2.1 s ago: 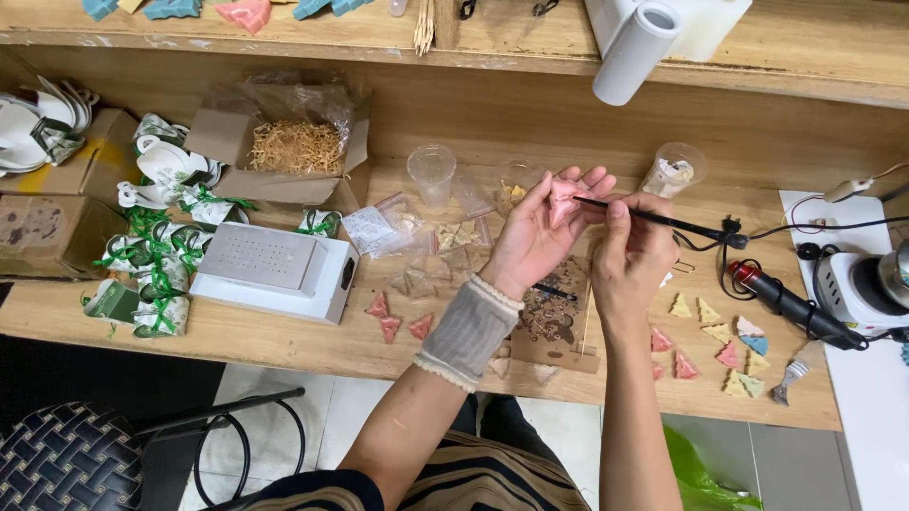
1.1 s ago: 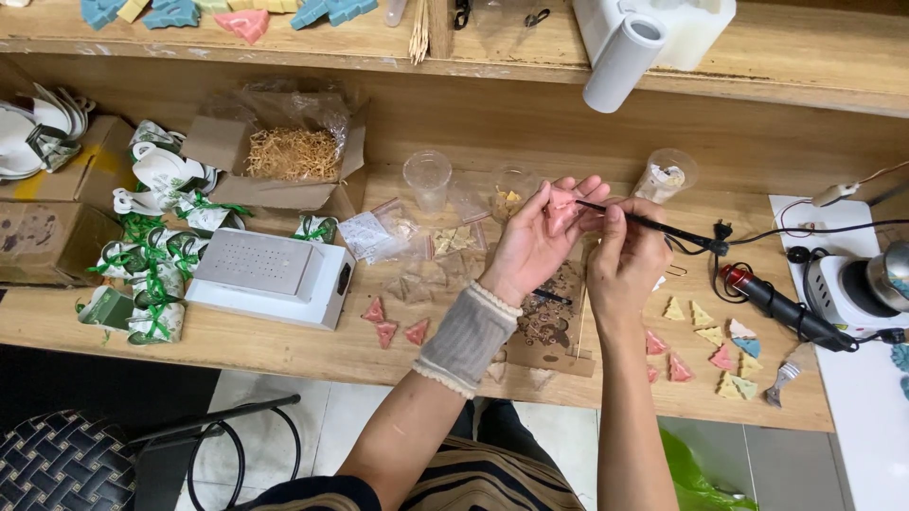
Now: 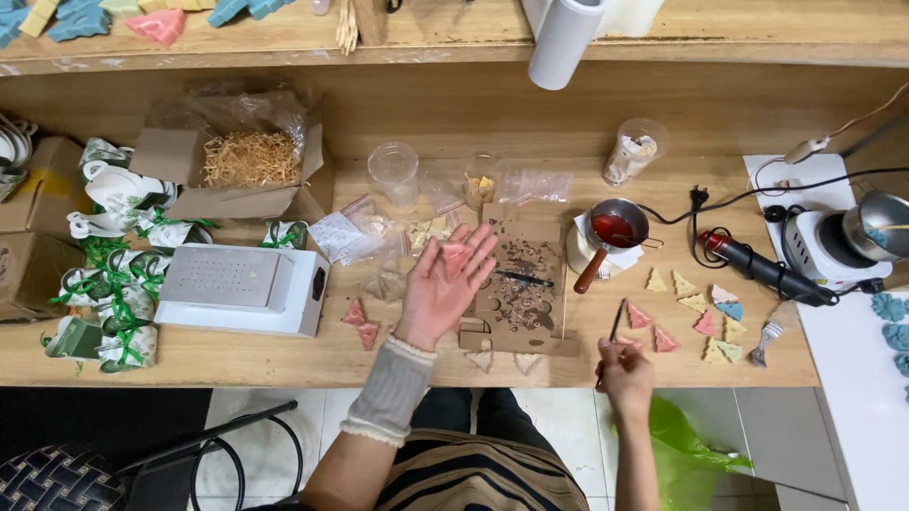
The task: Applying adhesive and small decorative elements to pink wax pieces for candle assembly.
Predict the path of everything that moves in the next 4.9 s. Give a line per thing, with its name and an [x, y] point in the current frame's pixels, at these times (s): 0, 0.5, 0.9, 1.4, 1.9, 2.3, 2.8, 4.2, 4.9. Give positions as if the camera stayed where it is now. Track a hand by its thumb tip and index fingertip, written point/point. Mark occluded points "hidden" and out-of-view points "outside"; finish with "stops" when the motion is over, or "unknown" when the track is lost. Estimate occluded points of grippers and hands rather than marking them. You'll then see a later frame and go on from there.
thin black brush: [612, 338] [596, 332] [597, 330] [595, 341] [596, 350] [596, 359] [600, 363] [580, 365] [580, 365]
pink tree-shaped wax piece: [454, 257] [410, 292] [390, 312] [408, 314] [378, 320] [434, 341] [448, 330] hidden [434, 346]
pink tree-shaped wax piece: [629, 343] [629, 343] [629, 343] [629, 343] [629, 343] [629, 343] [629, 343] [629, 343] [529, 299]
left hand: [434, 238]/[467, 228] [395, 277]/[418, 271] [369, 298]/[395, 290] [392, 297]/[412, 302] [362, 305]/[378, 300] [448, 359]/[440, 339] [448, 335]/[440, 308] [448, 325]/[448, 316] [506, 290]/[531, 280]
right hand: [602, 340]/[601, 354] [591, 329]/[595, 334] [582, 349]/[587, 352] [575, 361]/[586, 376] [567, 360]/[574, 366] [570, 357]/[573, 358] [583, 375]/[584, 371] [596, 355]/[634, 342] [527, 318]/[548, 290]

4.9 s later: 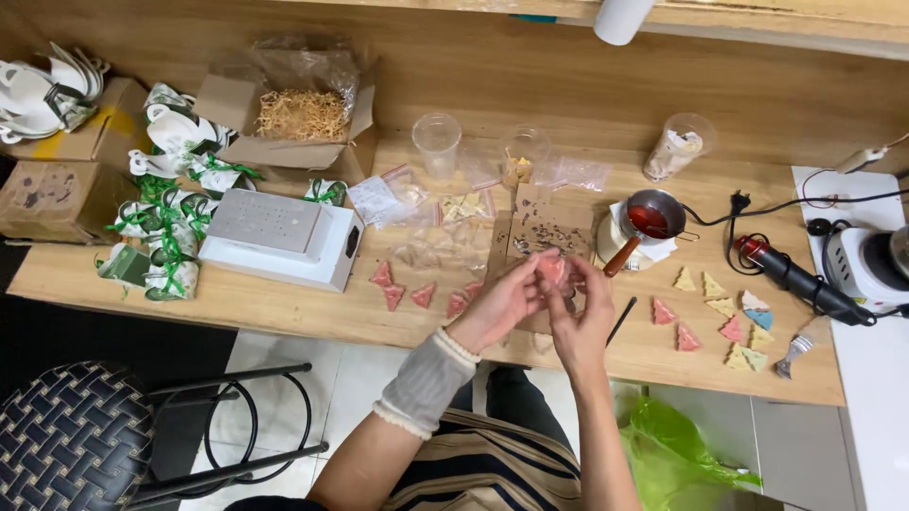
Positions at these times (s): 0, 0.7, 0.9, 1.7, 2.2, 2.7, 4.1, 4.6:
pink tree-shaped wax piece: [552, 268] [559, 177] [553, 150] [547, 147] [555, 151] [561, 154] [528, 191] [574, 162]
left hand: [532, 257]/[557, 253] [535, 165]/[559, 157] [525, 137]/[559, 133] [524, 141]/[551, 126] [528, 142]/[556, 129] [538, 150]/[559, 134] [505, 178]/[530, 168] [544, 145]/[577, 128]
right hand: [549, 286]/[572, 260] [558, 191]/[573, 166] [558, 171]/[574, 139] [568, 171]/[561, 133] [577, 168]/[572, 138] [567, 175]/[572, 154] [597, 213]/[604, 195] [598, 181]/[605, 144]

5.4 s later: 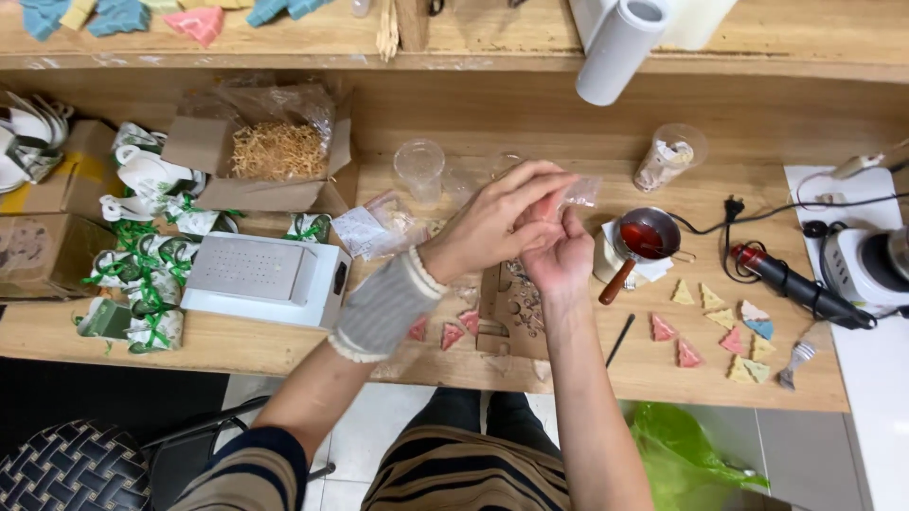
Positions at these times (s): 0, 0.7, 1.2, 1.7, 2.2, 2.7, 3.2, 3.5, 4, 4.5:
pink tree-shaped wax piece: [450, 335] [450, 335] [450, 335] [450, 335] [450, 335] [450, 335] [450, 335] [450, 335] [450, 335] [467, 286]
pink tree-shaped wax piece: [544, 207] [474, 248] [514, 233] [565, 214] [560, 176] [517, 197] [358, 355] [365, 339] [353, 335] [353, 335]
left hand: [552, 230]/[573, 176] [450, 248]/[471, 234] [570, 254]/[581, 216] [579, 239]/[582, 178] [513, 155]/[565, 146] [474, 173]/[523, 171] [352, 337]/[359, 339] [358, 330]/[353, 332] [451, 354]/[452, 312] [478, 306]/[461, 263]
right hand: [574, 215]/[555, 186] [673, 203]/[663, 203] [585, 226]/[548, 195] [613, 204]/[567, 170] [618, 212]/[607, 203] [632, 243]/[619, 247] [580, 284]/[572, 283] [564, 293]/[557, 291] [618, 314]/[611, 313] [637, 300]/[630, 295]

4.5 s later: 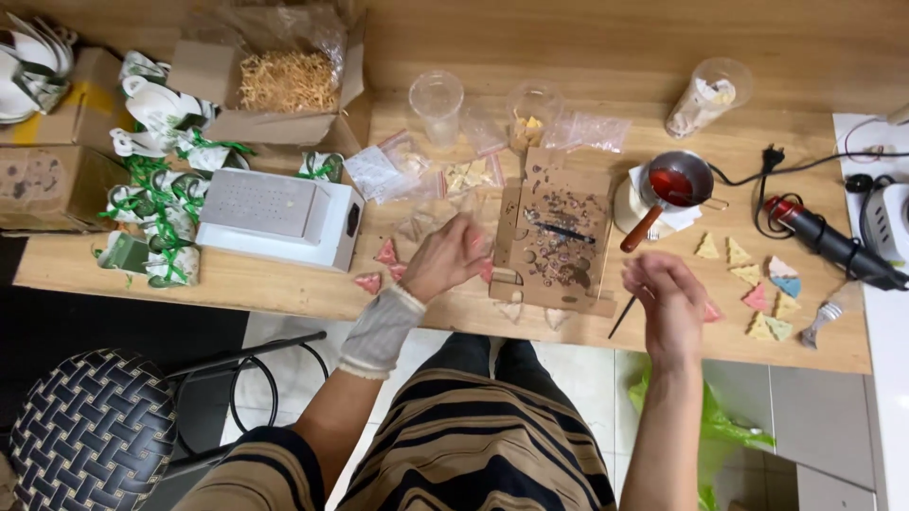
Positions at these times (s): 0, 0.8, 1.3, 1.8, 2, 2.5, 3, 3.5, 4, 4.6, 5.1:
pink tree-shaped wax piece: [476, 241] [559, 108] [554, 114] [562, 117] [562, 116] [568, 121] [571, 126] [569, 138] [570, 131] [553, 126] [557, 124]
left hand: [487, 264]/[470, 219] [571, 134]/[567, 79] [572, 142]/[566, 85] [578, 145]/[564, 90] [580, 147]/[568, 90] [584, 153]/[571, 97] [593, 155]/[575, 102] [594, 173]/[574, 116] [577, 168]/[584, 104] [569, 163]/[573, 98] [569, 160]/[574, 97]
right hand: [652, 262]/[646, 256] [575, 123]/[583, 98] [572, 123]/[566, 106] [587, 121]/[591, 104] [577, 124]/[589, 106] [586, 125]/[591, 113] [587, 130]/[589, 116] [595, 143]/[595, 125] [596, 134]/[599, 111] [581, 131]/[578, 113] [580, 127]/[579, 113]

